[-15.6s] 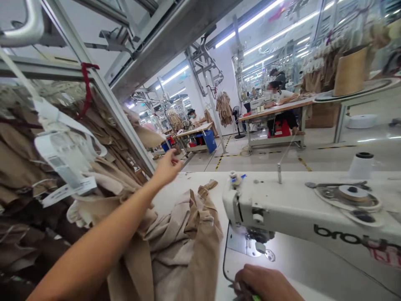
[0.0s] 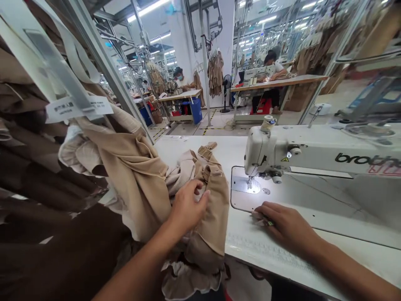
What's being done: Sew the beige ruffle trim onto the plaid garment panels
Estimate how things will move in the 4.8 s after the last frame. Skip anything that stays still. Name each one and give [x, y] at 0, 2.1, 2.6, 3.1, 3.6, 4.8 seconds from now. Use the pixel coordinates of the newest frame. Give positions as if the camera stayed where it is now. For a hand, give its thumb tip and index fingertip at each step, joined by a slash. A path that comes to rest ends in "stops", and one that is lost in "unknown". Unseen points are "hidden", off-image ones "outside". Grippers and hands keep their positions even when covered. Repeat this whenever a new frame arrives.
beige and plaid garment with ruffle trim: [191, 180] [209, 189] [193, 198] [192, 195] [191, 195] [189, 190]
black and green thread snips: [263, 220] [291, 265] [271, 267] [268, 262] [265, 258] hidden
left hand: [207, 190]/[205, 187] [254, 232]/[245, 214] [250, 254]/[246, 222] [249, 250]/[251, 221] [253, 255]/[251, 221] [249, 241]/[251, 218]
right hand: [261, 215]/[256, 216] [295, 242]/[262, 246] [258, 244]/[264, 275] [254, 240]/[263, 269] [251, 239]/[259, 264] unknown

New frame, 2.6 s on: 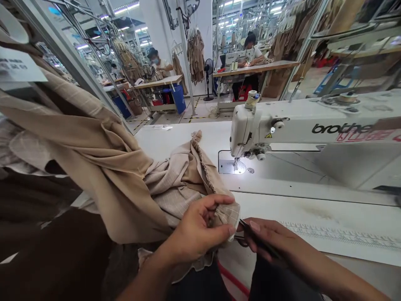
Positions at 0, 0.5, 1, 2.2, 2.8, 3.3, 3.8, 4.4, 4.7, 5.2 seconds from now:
beige and plaid garment with ruffle trim: [175, 186] [176, 183] [175, 183] [173, 179] [177, 176] [178, 181] [176, 183] [175, 181] [175, 180] [180, 184]
black and green thread snips: [258, 239] [256, 236] [253, 232] hidden [256, 226] [255, 228] [255, 233] [254, 232] [263, 239] [308, 196]
left hand: [239, 232]/[233, 202] [238, 228]/[238, 201] [241, 232]/[238, 201] [238, 220]/[238, 198] [240, 219]/[239, 191] [240, 229]/[244, 198] [240, 230]/[244, 199] [243, 240]/[250, 203] [235, 233]/[241, 194] [190, 248]/[197, 212]
right hand: [245, 221]/[252, 247] [242, 218]/[251, 243] [239, 218]/[247, 238] unknown

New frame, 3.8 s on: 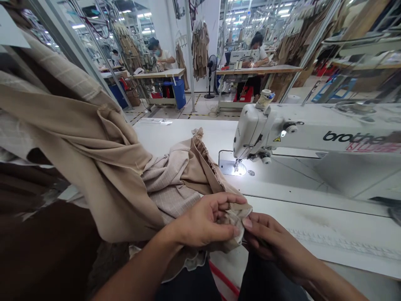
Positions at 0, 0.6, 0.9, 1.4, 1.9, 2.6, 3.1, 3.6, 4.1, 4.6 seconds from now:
beige and plaid garment with ruffle trim: [177, 182] [176, 180] [176, 179] [181, 183] [190, 189] [194, 211] [181, 206] stops
black and green thread snips: [258, 240] [258, 239] [266, 247] [307, 203] [324, 195] [315, 192] [287, 212] [292, 242] [292, 248] [285, 244]
left hand: [244, 236]/[248, 203] [247, 247]/[254, 207] [239, 240]/[245, 197] [189, 253]/[198, 214] [208, 120]/[206, 126] [271, 252]/[270, 232] [261, 222]/[259, 204] [269, 235]/[270, 203] [280, 248]/[272, 204] [279, 259]/[278, 208]
right hand: [242, 217]/[253, 241] [240, 215]/[253, 241] [253, 228]/[257, 248] [295, 198]/[296, 195] [317, 195]/[303, 191] [287, 197]/[280, 199] [283, 197]/[262, 207] [276, 221]/[275, 244] [276, 227]/[276, 246] [268, 223]/[274, 245]

